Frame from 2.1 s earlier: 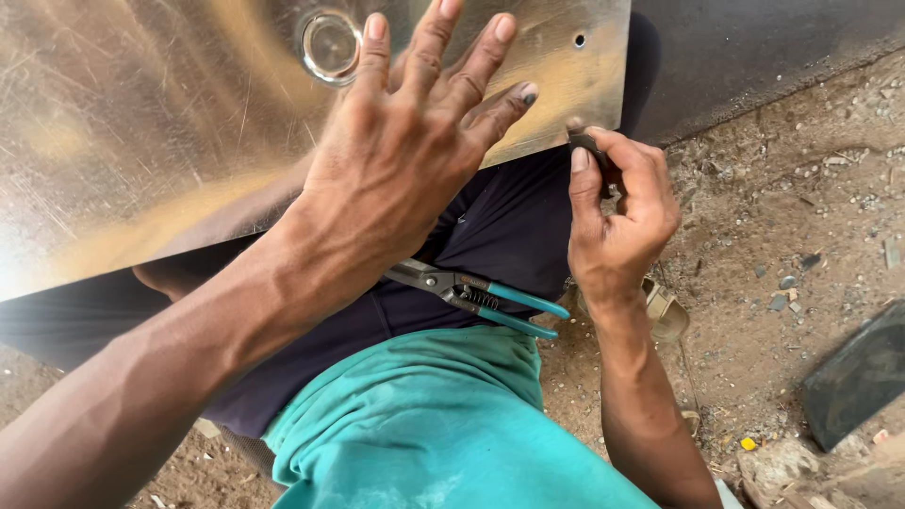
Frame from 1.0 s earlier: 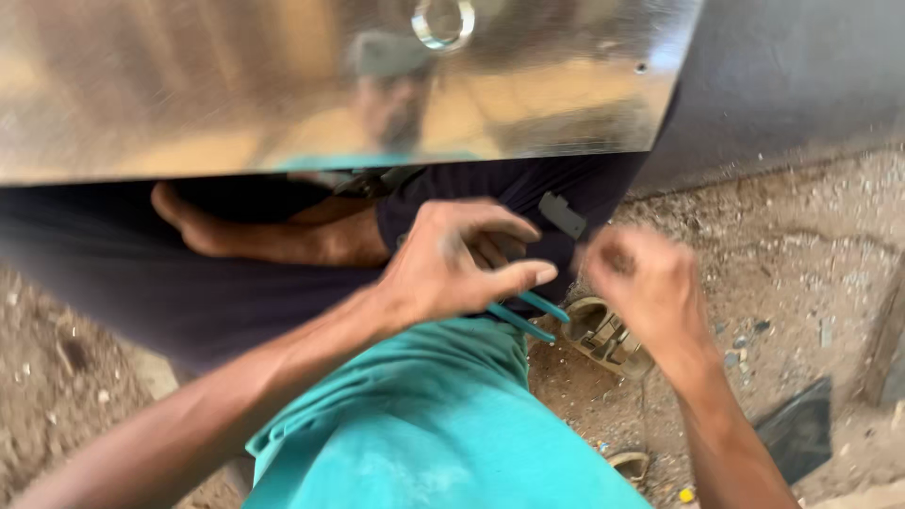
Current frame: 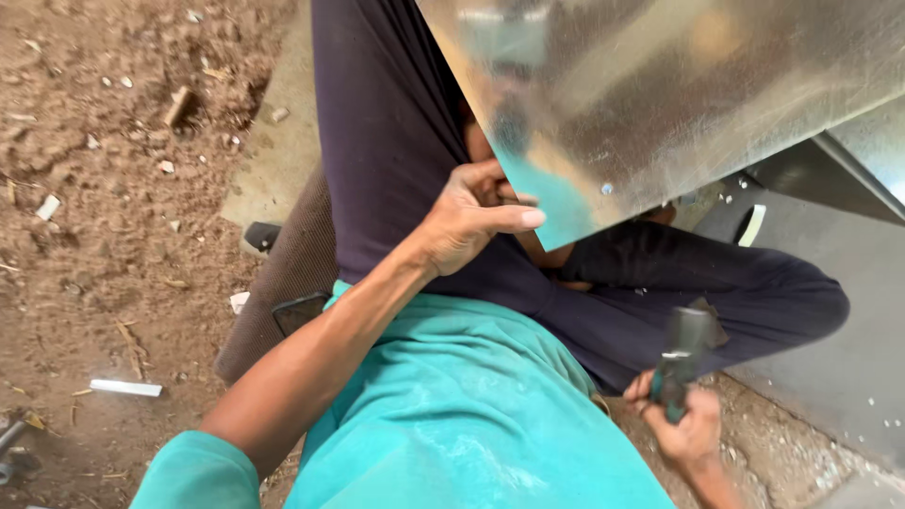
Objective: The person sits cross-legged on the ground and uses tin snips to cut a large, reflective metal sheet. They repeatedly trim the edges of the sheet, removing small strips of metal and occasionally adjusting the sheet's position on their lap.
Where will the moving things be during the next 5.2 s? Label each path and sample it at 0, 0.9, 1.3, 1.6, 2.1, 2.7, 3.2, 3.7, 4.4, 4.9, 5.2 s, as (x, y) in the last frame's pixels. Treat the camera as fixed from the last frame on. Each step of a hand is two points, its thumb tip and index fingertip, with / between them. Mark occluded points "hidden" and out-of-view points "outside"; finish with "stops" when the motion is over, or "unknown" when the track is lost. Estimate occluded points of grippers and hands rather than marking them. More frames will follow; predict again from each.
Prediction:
large reflective metal sheet: (636, 85) (570, 129) (582, 134) (573, 61) (630, 75) (633, 45) (658, 2) outside outside outside (716, 26)
teal-handled tin snips: (679, 361) (645, 249) (656, 270) (669, 294) (673, 280) (676, 268) (722, 259) (692, 324) (693, 406) (725, 293) (726, 294)
left hand: (537, 212)/(546, 169) (549, 206)/(536, 226) (553, 174)/(546, 182) (644, 180)/(637, 175) (731, 212)/(724, 197) (701, 218)/(689, 205) (709, 224)/(694, 219) (710, 206)/(708, 223) (667, 240)/(698, 185) (775, 233)/(758, 215) (770, 251)/(757, 230)
right hand: (646, 398)/(638, 389) (672, 352)/(631, 307) (657, 346)/(649, 338) (599, 373)/(577, 319) (578, 332)/(583, 274) (586, 300)/(582, 283) (620, 295)/(617, 279) (622, 383)/(611, 376) (605, 419)/(597, 405) (628, 315)/(633, 267) (638, 311)/(643, 280)

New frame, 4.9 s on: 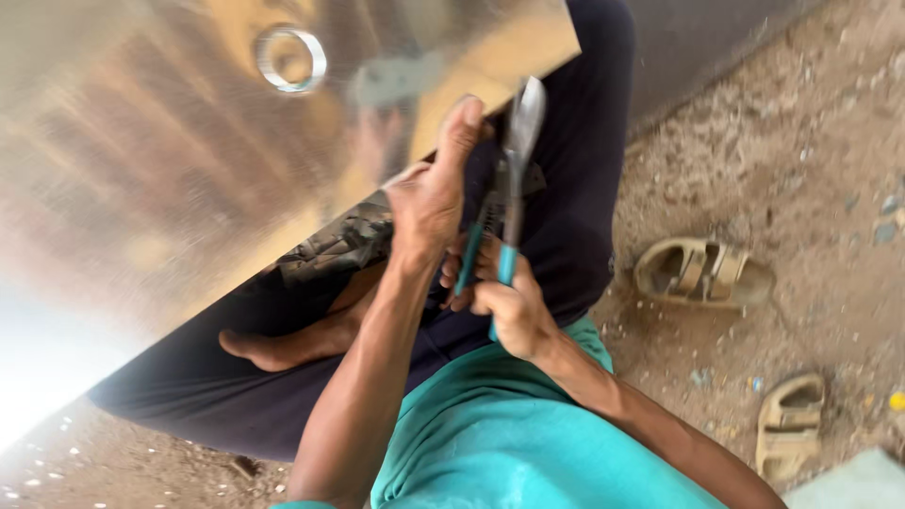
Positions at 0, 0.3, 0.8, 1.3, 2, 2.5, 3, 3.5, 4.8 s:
large reflective metal sheet: (219, 148) (249, 134) (258, 148) (226, 213) (222, 210) (245, 210) (188, 211) (205, 192) (249, 215)
teal-handled tin snips: (505, 205) (514, 196) (499, 202) (496, 241) (391, 229) (426, 240) (472, 247) (448, 223) (454, 214)
thin metal offcut strip: hidden hidden hidden hidden (255, 303) (282, 304) hidden hidden hidden
left hand: (469, 125)/(467, 109) (489, 134)/(479, 118) (480, 127)/(473, 112) (258, 294)/(235, 268) (263, 307)/(223, 268) (289, 312)/(257, 280) (322, 212)/(315, 185) (382, 170)/(384, 158) (286, 219)/(298, 199)
right hand: (488, 296)/(454, 258) (486, 287)/(463, 264) (472, 295)/(458, 288) (563, 289)/(516, 265) (443, 259)/(443, 253) (483, 268)/(487, 266) (488, 328)/(456, 303) (453, 307)/(439, 301) (512, 267)/(502, 261)

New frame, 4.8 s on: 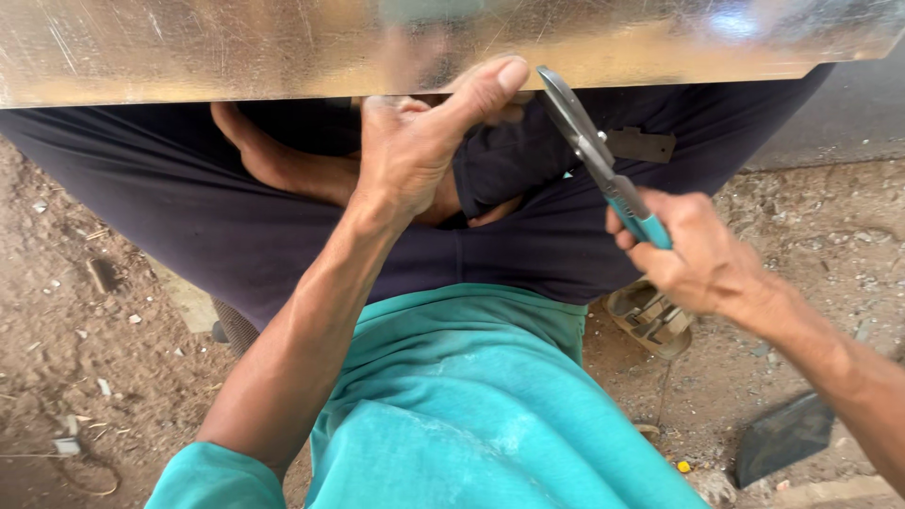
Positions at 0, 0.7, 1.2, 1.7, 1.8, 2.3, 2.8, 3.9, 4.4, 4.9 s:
large reflective metal sheet: (424, 45) (317, 8) (293, 16) outside outside (306, 70) (286, 88) (225, 74) (234, 58) outside
teal-handled tin snips: (604, 167) (610, 157) (673, 150) (656, 173) (640, 193) (521, 200) (432, 161) (585, 67) (556, 253) (487, 147)
left hand: (493, 75)/(495, 59) (608, 67)/(604, 54) (628, 23)/(625, 12) (375, 88)/(362, 45) (84, 90)/(132, 55) (459, 65)/(478, 49) (331, 125)/(347, 102) (455, 8)/(463, 3) (463, 16)/outside (363, 189)/(295, 147)
right hand: (644, 250)/(626, 238) (494, 251)/(488, 237) (651, 244)/(660, 233) (604, 252)/(597, 243) (602, 274)/(592, 264) (584, 270)/(558, 254) (564, 212)/(544, 198) (636, 168)/(641, 156) (610, 309)/(623, 283) outside

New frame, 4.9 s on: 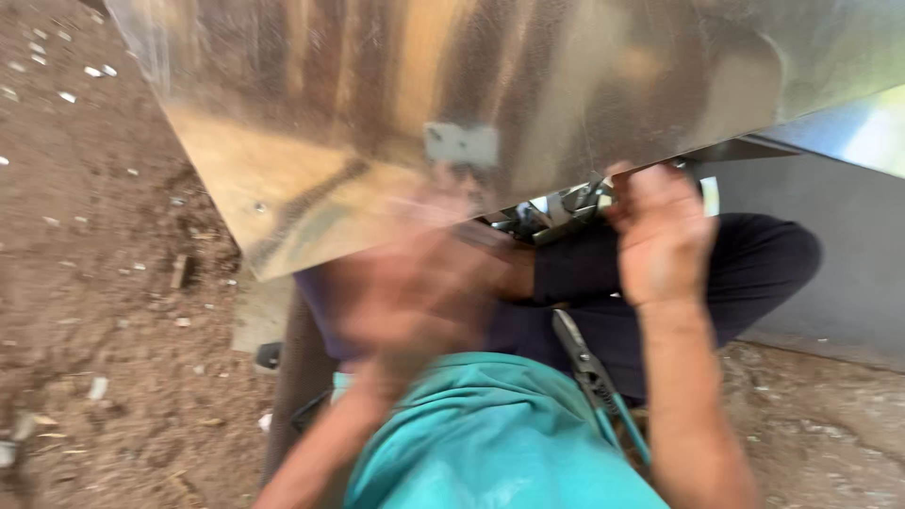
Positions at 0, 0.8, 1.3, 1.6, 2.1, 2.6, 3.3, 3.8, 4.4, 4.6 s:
large reflective metal sheet: (438, 99) (367, 141) (448, 109) (459, 119) (472, 117) (463, 118) (496, 131) (467, 120) (523, 147) (541, 150)
teal-handled tin snips: (594, 379) (594, 379) (594, 379) (594, 379) (594, 379) (594, 379) (594, 379) (594, 379) (698, 409) (675, 370)
small dark notched metal template: (662, 295) (662, 295) (671, 260) (675, 183) (701, 208) (732, 237) (684, 275) (654, 299) stops
left hand: (434, 265)/(398, 217) (134, 336)/(136, 345) (509, 223)/(506, 249) (541, 213)/(536, 202) (563, 249)/(558, 236) (557, 239)/(552, 235) (592, 262)/(598, 247) (475, 232)/(479, 220) (642, 249)/(636, 240) (656, 261)/(645, 248)
right hand: (647, 182)/(644, 165) (589, 217)/(581, 243) (663, 239)/(663, 234) (677, 184)/(691, 167) (639, 259)/(622, 251) (727, 236)/(709, 225) (666, 238)/(669, 227) (660, 398)/(681, 361) (619, 449)/(610, 406) (613, 454)/(587, 394)

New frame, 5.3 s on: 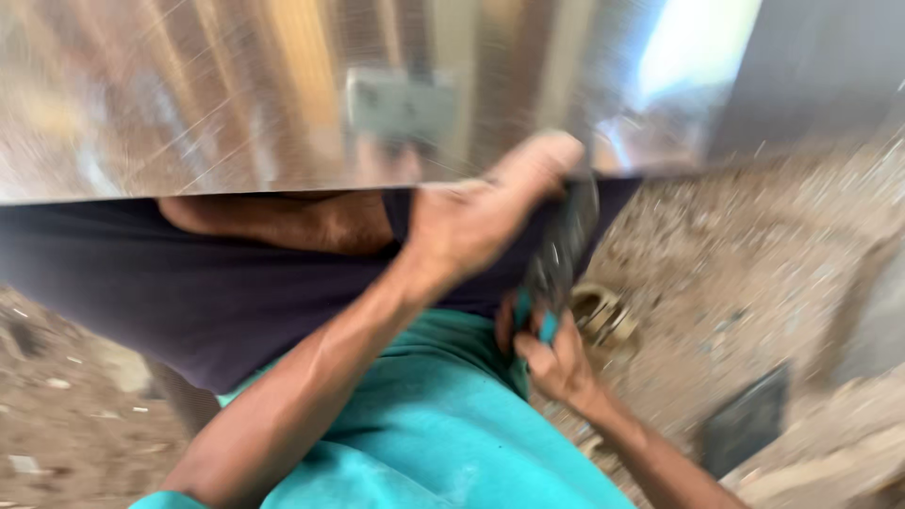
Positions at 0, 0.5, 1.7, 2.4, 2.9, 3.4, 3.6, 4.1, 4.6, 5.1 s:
large reflective metal sheet: (353, 92) (117, 94) (113, 105) (79, 87) outside outside outside outside (206, 30) (243, 45)
teal-handled tin snips: (554, 266) (239, 360) outside (148, 334) (166, 311) (31, 284) (14, 276) (27, 255) (460, 206) (475, 192)
rectangular metal offcut: hidden hidden (197, 247) (86, 306) hidden hidden hidden hidden hidden hidden
left hand: (563, 155)/(550, 120) (132, 231)/(137, 217) (194, 267)/(208, 267) (88, 244)/(64, 239) (33, 269)/(76, 254) (27, 267)/(41, 238) (22, 266)/(32, 230) (10, 204)/(41, 200) (433, 121)/(442, 101) (450, 132)/(457, 118)
right hand: (526, 342)/(515, 322) (488, 329)/(460, 297) (376, 286)/(368, 276) (447, 315)/(431, 296) (449, 263)/(418, 237) (369, 204)/(351, 184) (354, 193)/(349, 176) (439, 213)/(419, 215) (441, 319)/(421, 249) (438, 285)/(426, 270)

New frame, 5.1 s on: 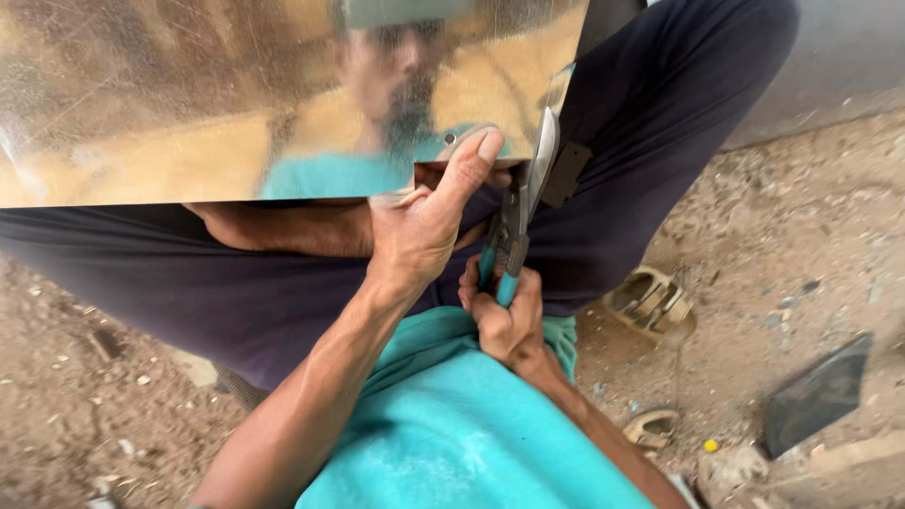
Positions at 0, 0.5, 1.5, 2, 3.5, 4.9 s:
large reflective metal sheet: (283, 96) (162, 146) (92, 209) (117, 203) (102, 223) outside
teal-handled tin snips: (519, 215) (477, 226) (349, 140) (355, 170) (338, 236) hidden
left hand: (488, 155)/(491, 138) (338, 225)/(323, 184) (133, 265)/(170, 220) (158, 251)/(190, 222) (160, 265)/(165, 243) (438, 350)/(456, 322)
right hand: (483, 300)/(468, 285) (495, 291)/(495, 278) (421, 191)/(410, 174) (431, 259)/(406, 229) (387, 326)/(373, 311) (445, 321)/(441, 302)

